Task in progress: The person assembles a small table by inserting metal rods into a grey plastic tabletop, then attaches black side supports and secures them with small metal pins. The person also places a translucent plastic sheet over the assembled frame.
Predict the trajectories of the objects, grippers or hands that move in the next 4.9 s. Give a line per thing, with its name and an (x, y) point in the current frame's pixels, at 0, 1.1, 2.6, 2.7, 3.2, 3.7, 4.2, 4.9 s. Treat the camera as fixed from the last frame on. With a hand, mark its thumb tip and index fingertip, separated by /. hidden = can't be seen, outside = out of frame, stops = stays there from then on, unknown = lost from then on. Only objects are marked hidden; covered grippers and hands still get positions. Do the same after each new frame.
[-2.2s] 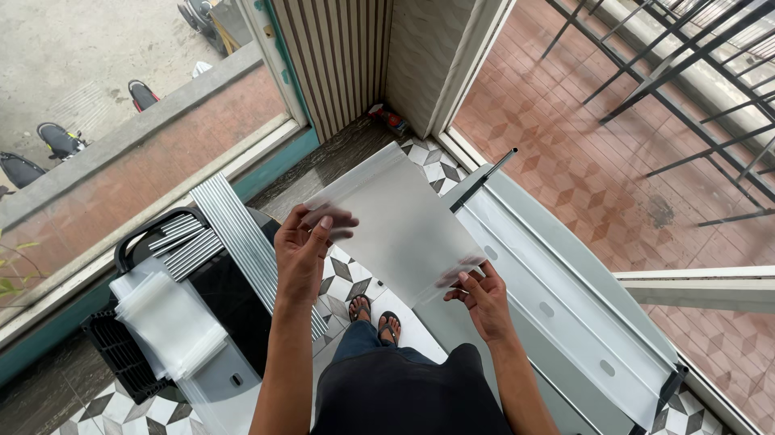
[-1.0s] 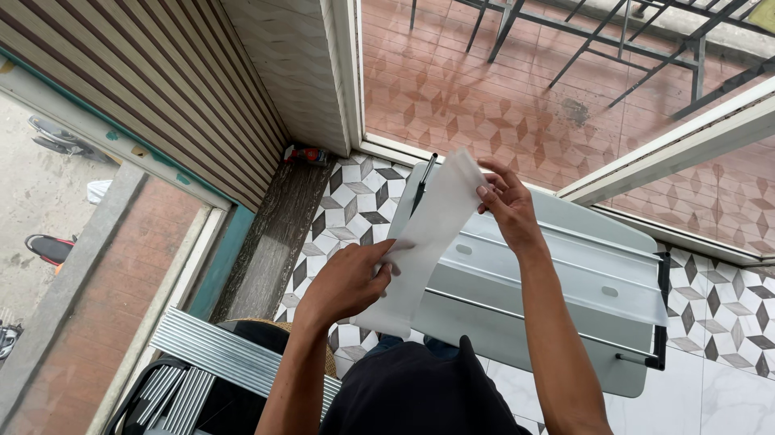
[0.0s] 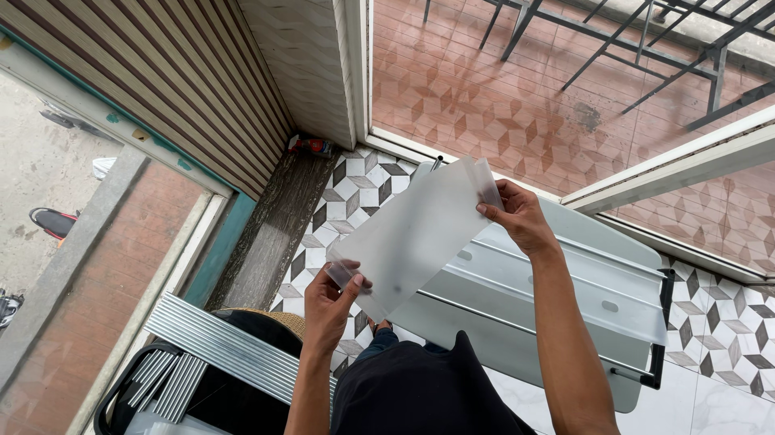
translucent plastic sheet with sleeved ends: (415, 238) (382, 212) (444, 212) (447, 211) (463, 210) (430, 206) (439, 206) (438, 204)
left hand: (361, 279)/(359, 268) (322, 155)/(322, 146) (458, 118)/(461, 127) (460, 116)/(461, 126) (454, 119)/(460, 127) (459, 125)/(456, 135) (459, 117)/(456, 132) (451, 125)/(456, 135)
right hand: (478, 211)/(480, 195) (431, 289)/(441, 278) (417, 292)/(428, 269) (422, 291)/(433, 269) (450, 293)/(462, 269) (414, 286)/(428, 280) (425, 284)/(427, 285) (415, 283)/(417, 284)

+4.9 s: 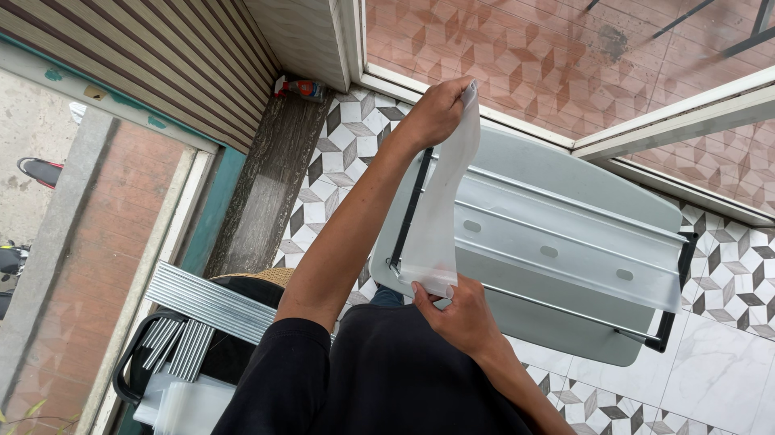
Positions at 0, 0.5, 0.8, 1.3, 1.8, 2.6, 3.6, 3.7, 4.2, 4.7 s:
translucent plastic sheet with sleeved ends: (441, 196) (450, 191) (450, 192) (448, 197) (456, 201) (448, 192) (412, 195) (414, 196) (414, 203) (413, 206)
left hand: (460, 97)/(465, 110) (456, 104)/(462, 114) (447, 120)/(464, 99) (390, 292)/(390, 263) (394, 287)/(397, 266) (400, 291)/(393, 272) (395, 275)/(387, 268) stops
right hand: (414, 289)/(416, 288) (403, 286)/(408, 282) (405, 282)/(404, 284) (411, 284)/(407, 285) (417, 281)/(416, 287) (406, 316)/(402, 285) (442, 137)/(436, 136) (439, 140)/(434, 135) (439, 144)/(428, 143) (438, 150)/(428, 142)

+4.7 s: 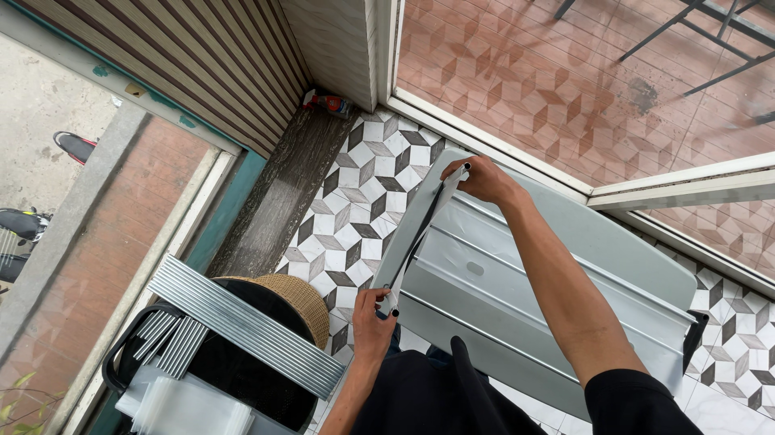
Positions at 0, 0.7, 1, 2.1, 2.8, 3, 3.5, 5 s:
translucent plastic sheet with sleeved ends: (419, 237) (422, 231) (420, 231) (414, 226) (415, 232) (414, 239) (444, 284) (444, 284)
left hand: (396, 304)/(387, 292) (395, 302)/(383, 298) (395, 301)/(383, 296) (395, 299)/(387, 284) (398, 297)/(390, 266) (403, 301)/(393, 260) (400, 366)/(384, 331) outside
right hand: (451, 186)/(442, 177) (453, 178)/(445, 174) (455, 177)/(444, 173) (465, 185)/(464, 171) (473, 346)/(464, 336) (484, 352)/(475, 342) (523, 388)/(511, 381) outside

